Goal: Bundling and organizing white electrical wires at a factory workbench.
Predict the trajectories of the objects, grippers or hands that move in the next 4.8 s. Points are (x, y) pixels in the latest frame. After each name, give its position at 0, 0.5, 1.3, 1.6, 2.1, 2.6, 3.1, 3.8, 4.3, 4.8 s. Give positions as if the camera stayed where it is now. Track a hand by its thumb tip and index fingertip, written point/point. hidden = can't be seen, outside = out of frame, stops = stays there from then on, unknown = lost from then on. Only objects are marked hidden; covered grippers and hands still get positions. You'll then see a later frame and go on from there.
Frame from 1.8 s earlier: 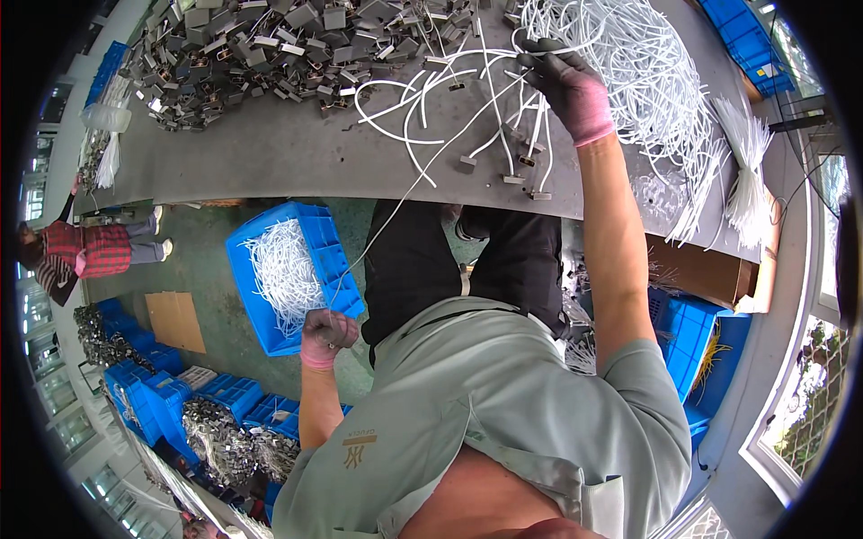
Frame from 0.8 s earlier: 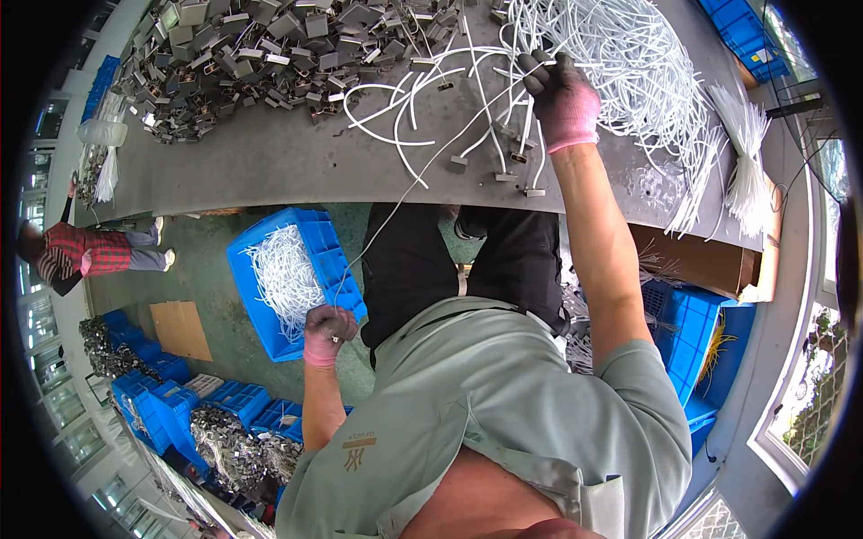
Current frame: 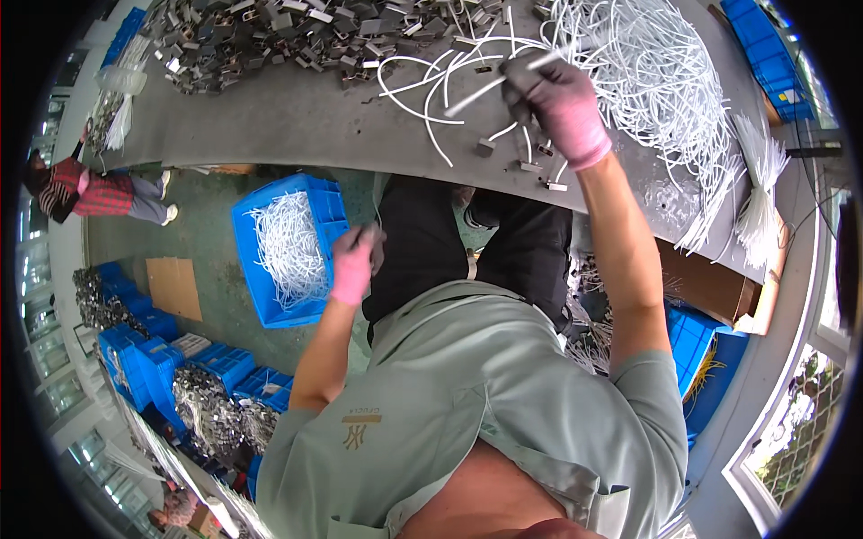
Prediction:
white insulating sleeve: (519, 74) (514, 52) (525, 93) (513, 77) hidden hidden hidden hidden hidden hidden
thin wire with metal clip: (378, 209) (448, 185) (450, 172) (452, 162) hidden hidden hidden hidden hidden hidden
white insulating sleeve: (386, 90) (386, 90) (386, 90) (386, 90) (386, 90) (450, 37) (602, 53) (467, 45) (489, 35) (493, 49)
thin wire with metal clip: hidden hidden hidden hidden hidden hidden (444, 20) (404, 157) (393, 172) (405, 185)
left hand: (371, 225)/(378, 240) (437, 226)/(447, 228) (435, 205)/(439, 200) (432, 150)/(437, 143) (415, 141)/(408, 128) (392, 121)/(394, 114) (460, 37)/(460, 46) (361, 249)/(358, 265) (340, 283)/(339, 303) (370, 229)/(369, 250)
right hand: (505, 77)/(502, 83) (489, 78)/(493, 77) (495, 113)/(485, 124) (464, 145)/(460, 150) (508, 102)/(505, 87) (489, 61)/(481, 61) (592, 71)/(579, 61) (428, 73)/(422, 73) (484, 40)/(474, 41) (463, 75)/(468, 85)

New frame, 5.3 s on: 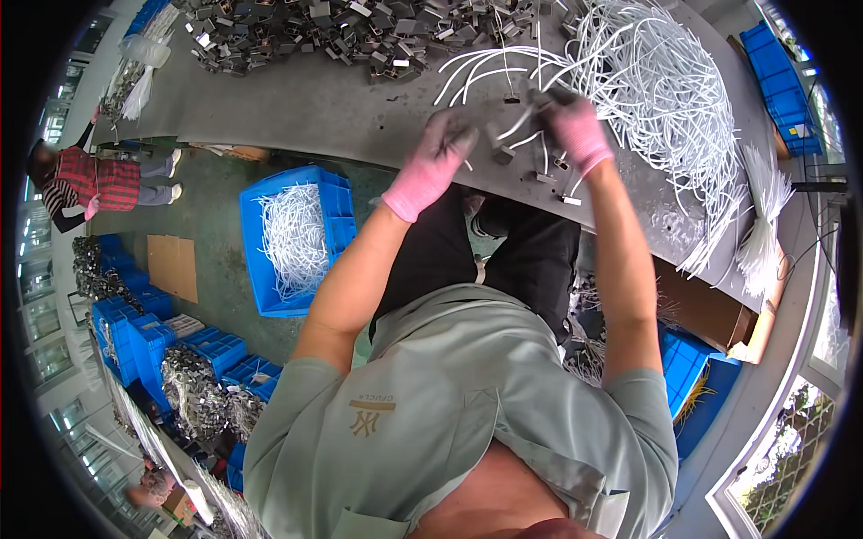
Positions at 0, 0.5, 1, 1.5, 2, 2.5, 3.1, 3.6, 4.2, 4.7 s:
white insulating sleeve: (452, 104) (436, 111) (695, 146) (526, 78) (549, 53) (543, 74) (575, 97) (545, 77) hidden hidden
thin wire with metal clip: (507, 67) (507, 67) (501, 54) (434, 131) (421, 170) (434, 192) (491, 114) (485, 140) hidden hidden
small bunch of white sleeves: (494, 53) (494, 53) (494, 53) (494, 53) (494, 53) (494, 53) (494, 53) (494, 53) (516, 50) (527, 51)
left hand: (464, 130)/(470, 122) (411, 127)/(413, 120) (511, 76)/(502, 66) (398, 198)/(402, 216) (341, 276)/(336, 296) (376, 235)/(376, 251) (478, 131)/(487, 127) (477, 118)/(489, 122) (482, 80)/(463, 56) (460, 78)/(451, 65)
right hand: (535, 98)/(540, 103) (458, 164)/(459, 164) (679, 154)/(667, 141) (481, 99)/(472, 96) (533, 55)/(525, 53) (519, 89)/(513, 100) (533, 105)/(529, 112) (507, 115)/(509, 130) (598, 94)/(596, 108) (617, 146)/(621, 154)

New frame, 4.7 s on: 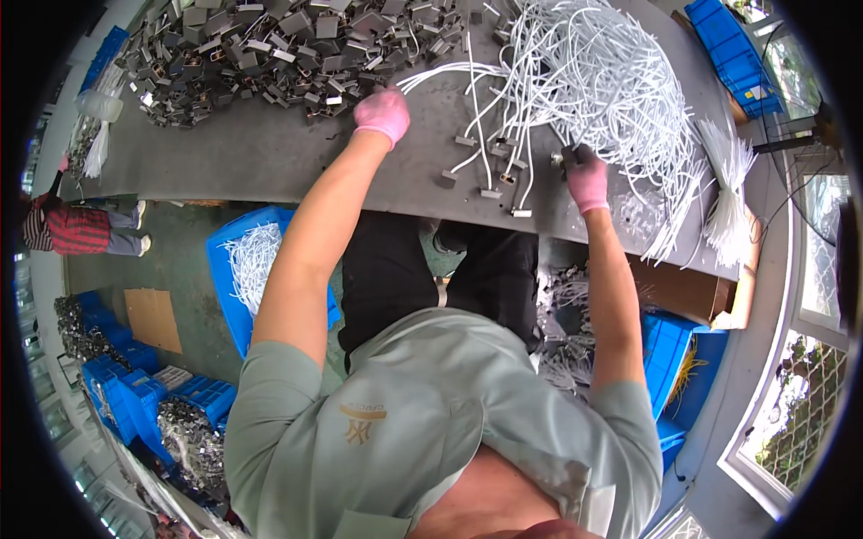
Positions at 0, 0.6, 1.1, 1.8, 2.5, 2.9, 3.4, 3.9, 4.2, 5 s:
small bunch of white sleeves: (449, 67) (422, 94) (437, 107) (575, 146) (453, 52) (472, 54) (449, 63) (453, 149) (467, 159) (431, 238)
thin wire with metal clip: hidden hidden hidden (402, 67) (347, 209) (351, 213) (346, 226) (381, 212) (368, 192) hidden
left hand: (387, 107)/(378, 95) (388, 133)/(385, 142) (418, 161)/(420, 155) (408, 85)/(408, 80) (310, 321)/(310, 338) (305, 318)/(306, 334) (329, 269)/(334, 281) (366, 191)/(381, 212) (348, 159)/(359, 186) (372, 101)/(378, 93)
right hand: (555, 144)/(560, 151) (462, 155)/(458, 147) (421, 179)/(419, 177) (530, 157)/(520, 152) (418, 74)/(407, 70) (431, 78)/(419, 74) (409, 117)/(403, 112) (391, 205)/(389, 206) (422, 166)/(412, 165) (423, 190)/(415, 180)

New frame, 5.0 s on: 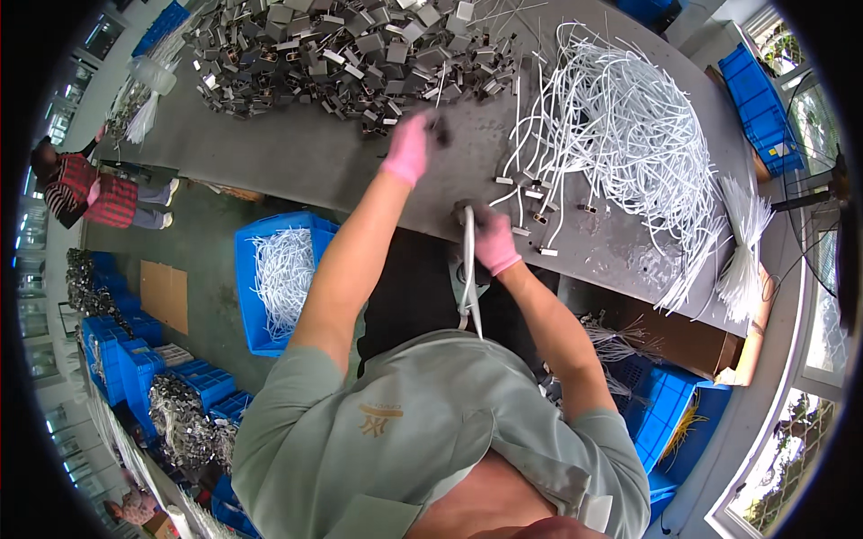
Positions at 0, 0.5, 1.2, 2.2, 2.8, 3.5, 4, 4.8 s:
small bunch of white sleeves: (469, 263) (481, 120) (518, 100) (605, 104) (515, 114) (478, 159) (492, 176) (562, 124)
thin wire with metal clip: (441, 88) (403, 199) (413, 227) (418, 224) (378, 217) (381, 214) (427, 228) hidden
left hand: (435, 125)/(441, 119) (351, 313)/(351, 327) (329, 319)/(328, 334) (299, 251)/(301, 242) (333, 251)/(331, 258) (351, 222)/(366, 237) (422, 250)/(424, 240) (434, 110)/(440, 111)
right hand: (467, 217)/(462, 207) (429, 125)/(418, 126) (470, 111)/(456, 112) (567, 108)/(555, 106) (444, 154)/(445, 153) (432, 180)/(423, 183) (450, 206)/(444, 208) (539, 140)/(537, 144)

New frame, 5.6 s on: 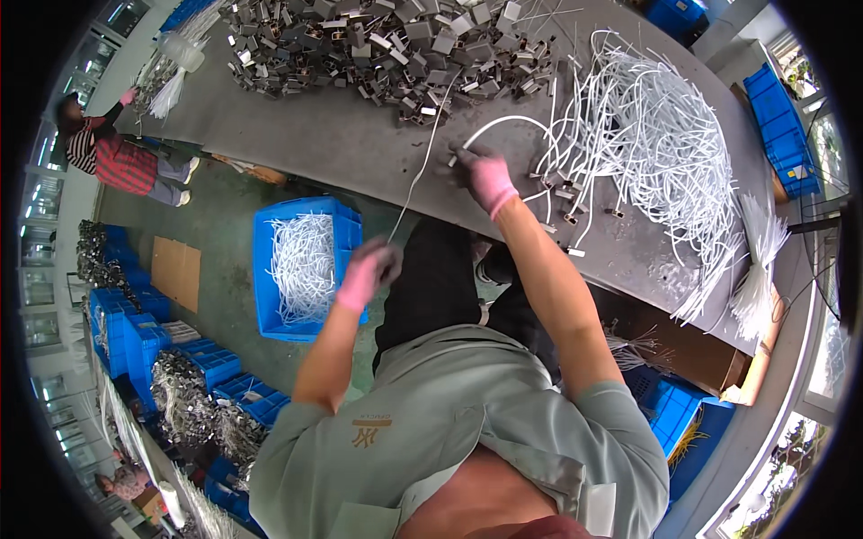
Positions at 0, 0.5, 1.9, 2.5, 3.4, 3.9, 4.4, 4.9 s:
small bunch of white sleeves: (515, 117) (542, 104) (522, 124) hidden hidden hidden hidden hidden
thin wire with metal clip: (419, 172) (403, 208) (469, 188) hidden hidden hidden hidden hidden
small bunch of white sleeves: hidden hidden hidden hidden hidden hidden (667, 225) (649, 259)
left hand: (384, 246)/(392, 249) (339, 313)/(340, 329) (453, 181)/(469, 184) (365, 250)/(367, 246) (378, 276)/(377, 270) (403, 249)/(400, 240) (419, 252)/(418, 243) (418, 245)/(416, 236)
right hand: (461, 148)/(453, 146) (497, 106)/(488, 104) (490, 158)/(490, 172) (672, 172)/(670, 174) (668, 172)/(666, 178) (664, 237)/(660, 247) (649, 240)/(647, 248) (631, 297)/(627, 295)

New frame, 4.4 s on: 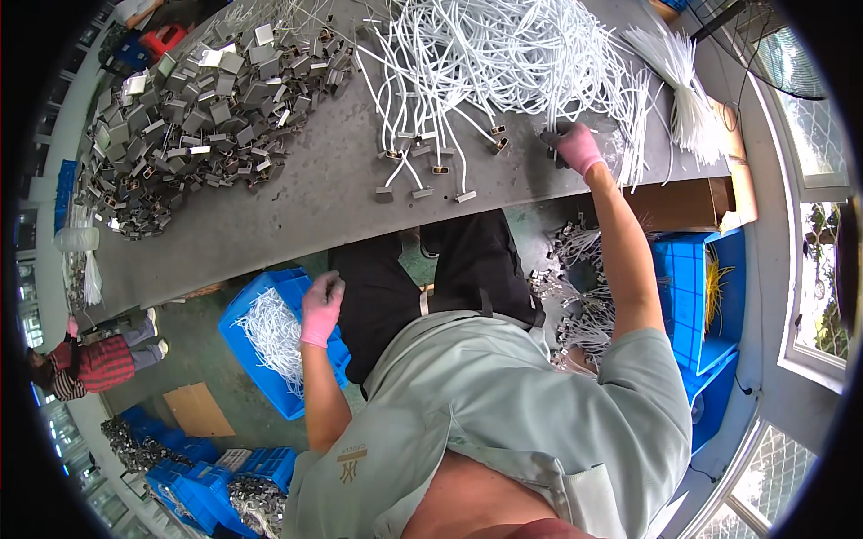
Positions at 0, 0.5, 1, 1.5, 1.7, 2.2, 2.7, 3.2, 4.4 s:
small bunch of white sleeves: (556, 108) (550, 154) (579, 125) (467, 106) (396, 116) (371, 111) (305, 107) (309, 122) (313, 76)
thin wire with metal clip: hidden hidden hidden hidden hidden (267, 142) (271, 205) (271, 200) (304, 256)
left hand: (340, 283)/(336, 275) (334, 278)/(330, 270) (266, 104)/(256, 103) (266, 147)/(271, 146) (257, 124)/(271, 118) (273, 189)/(275, 173) (293, 306)/(300, 287) (294, 277)/(295, 279) (317, 389)/(325, 387)
right hand: (545, 134)/(550, 141) (553, 203)/(550, 202) (564, 159)/(562, 159) (453, 129)/(450, 135) (387, 147)/(388, 156) (365, 149)/(364, 156) (286, 151)/(278, 158) (286, 184)/(284, 184) (287, 106)/(286, 115)

